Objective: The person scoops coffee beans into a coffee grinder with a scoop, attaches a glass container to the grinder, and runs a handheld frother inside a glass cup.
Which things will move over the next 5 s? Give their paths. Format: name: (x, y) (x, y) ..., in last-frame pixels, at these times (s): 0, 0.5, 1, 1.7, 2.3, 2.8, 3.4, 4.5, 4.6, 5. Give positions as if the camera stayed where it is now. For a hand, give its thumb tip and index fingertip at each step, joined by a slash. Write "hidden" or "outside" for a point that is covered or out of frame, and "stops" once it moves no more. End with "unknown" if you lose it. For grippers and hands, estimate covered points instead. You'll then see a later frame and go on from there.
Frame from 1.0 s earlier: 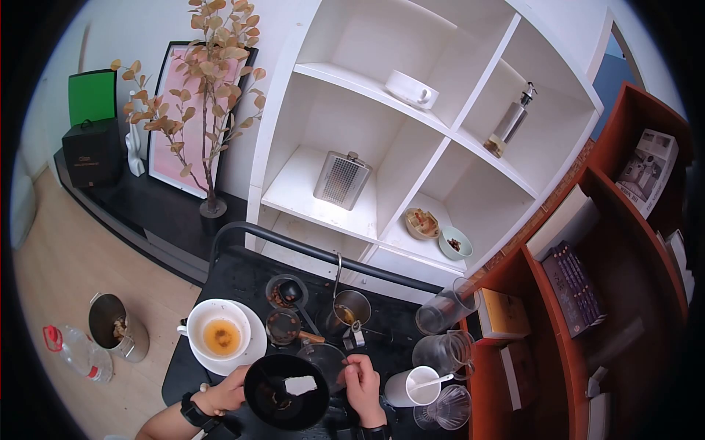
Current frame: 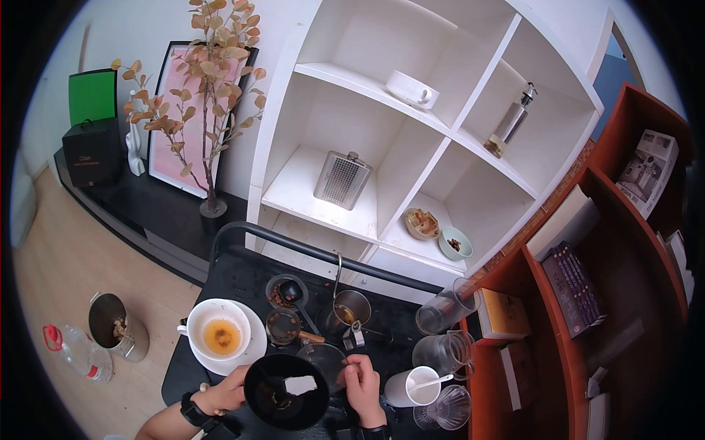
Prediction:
black coffee scoop: (294, 297) (294, 297) (294, 297) (289, 297) (293, 278) (322, 297) (302, 381) (290, 298) stops
left hand: (264, 390)/(278, 369) (266, 390)/(278, 368) (271, 400)/(280, 369) (267, 421)/(282, 381) (267, 421)/(279, 384) (267, 423)/(283, 381) (267, 422)/(283, 374) (266, 421)/(284, 375) (267, 422)/(285, 375) (269, 428)/(285, 376)
right hand: (346, 365)/(346, 362) (344, 366)/(346, 361) (377, 357)/(371, 362) (303, 319)/(317, 324) (303, 305)/(313, 309) (344, 331)/(347, 340) (357, 408)/(356, 399) (315, 333)/(308, 322) (325, 373)/(316, 356) outside/(313, 371)

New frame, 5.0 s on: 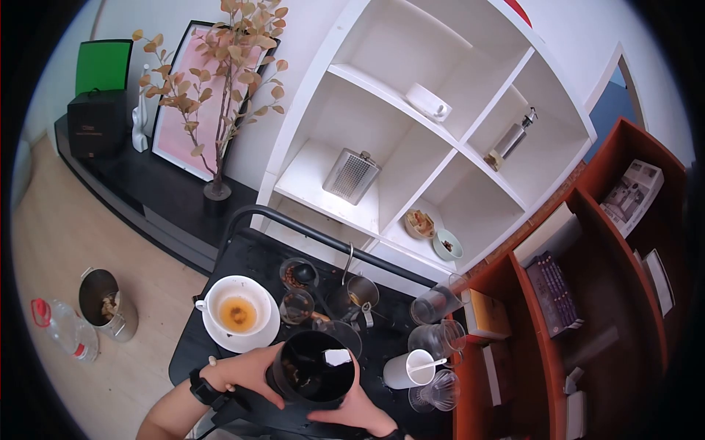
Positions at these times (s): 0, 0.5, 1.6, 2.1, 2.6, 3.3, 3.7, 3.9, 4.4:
left hand: (288, 403)/(305, 351) (293, 405)/(307, 355) (307, 401)/(315, 360) (303, 396)/(310, 347) (297, 401)/(315, 368) (309, 400)/(309, 357) (304, 401)/(305, 355) (307, 399)/(301, 355) (314, 399)/(306, 356)
right hand: (303, 416)/(334, 345) (347, 394)/(355, 337) (306, 361)/(328, 359) (312, 372)/(317, 356) (284, 336)/(313, 376) (321, 372)/(321, 348) (299, 363)/(325, 351) (301, 357)/(332, 355) (314, 345)/(347, 356)

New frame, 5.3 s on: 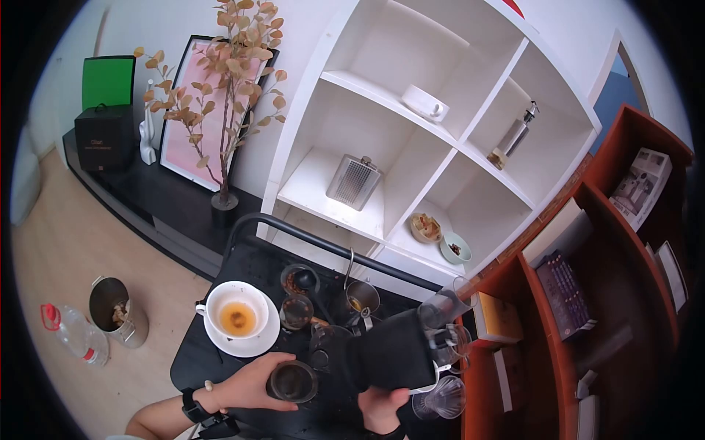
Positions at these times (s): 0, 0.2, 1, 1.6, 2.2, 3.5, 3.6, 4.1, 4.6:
black coffee grinder top: (390, 353) (407, 353) (427, 370) (437, 376) (353, 294) (272, 216) stops
glass grinder container: (292, 383) (294, 384) (321, 335) (334, 343) (283, 320) (259, 254) stops
left hand: (298, 410)/(294, 359) (298, 414)/(294, 360) (305, 364)/(342, 327) (323, 375)/(346, 321) (302, 363)/(297, 292) (250, 268)/(257, 221) (240, 251)/(239, 219) (261, 377)/(263, 355) (349, 378)/(347, 330)
right hand: (394, 393)/(389, 347) (421, 388)/(411, 345) (422, 389)/(426, 341) (395, 392)/(426, 331) (350, 359)/(410, 291) (362, 338)/(375, 327) (361, 338)/(373, 329) (389, 319)/(388, 318) (396, 320)/(384, 310)

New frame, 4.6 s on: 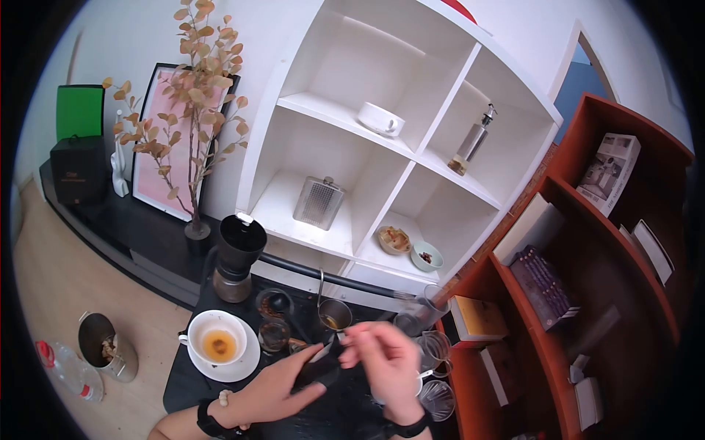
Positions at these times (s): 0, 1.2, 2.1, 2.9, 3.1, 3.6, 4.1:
black handheld frother: (324, 368) (234, 394) (234, 396) (233, 391) (239, 393) (242, 399) (300, 397)
steel gooseneck kettle: (334, 317) (389, 349) (375, 355) (404, 344) (371, 325) (331, 318) (330, 315)
left hand: (326, 392)/(318, 348) (236, 408)/(241, 397) (238, 410)/(241, 406) (237, 405)/(241, 400) (244, 407)/(247, 402) (245, 414)/(249, 410) (306, 437)/(298, 393)
right hand: (359, 335)/(348, 327) (420, 347)/(426, 354) (397, 352)/(410, 352) (442, 334)/(447, 343) (409, 328)/(410, 338) (348, 334)/(349, 329) (305, 403)/(280, 399)

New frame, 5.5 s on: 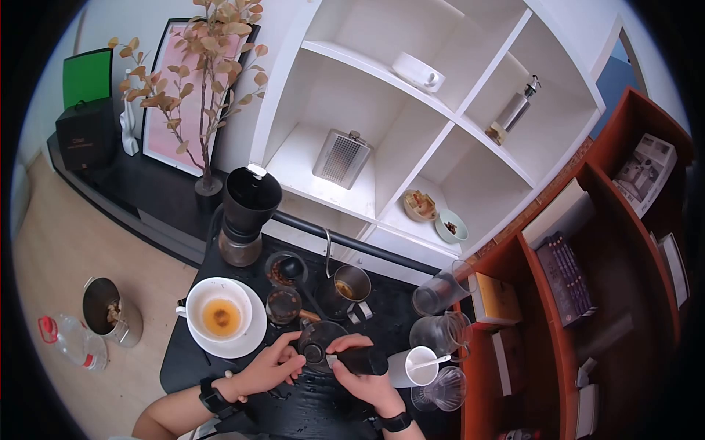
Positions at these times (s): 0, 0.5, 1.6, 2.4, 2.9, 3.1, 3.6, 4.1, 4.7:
black handheld frother: (360, 360) (358, 343) (365, 343) (369, 344) (463, 343) (447, 321) (445, 307) (381, 348) (365, 352)
right hand: (330, 357)/(335, 344) (334, 347)/(338, 336) (340, 345)/(346, 337) (340, 344)/(348, 334) (446, 332)/(459, 321) (424, 311)/(441, 300) (425, 298)/(441, 289) (391, 354)/(372, 336) (369, 352)/(364, 343)

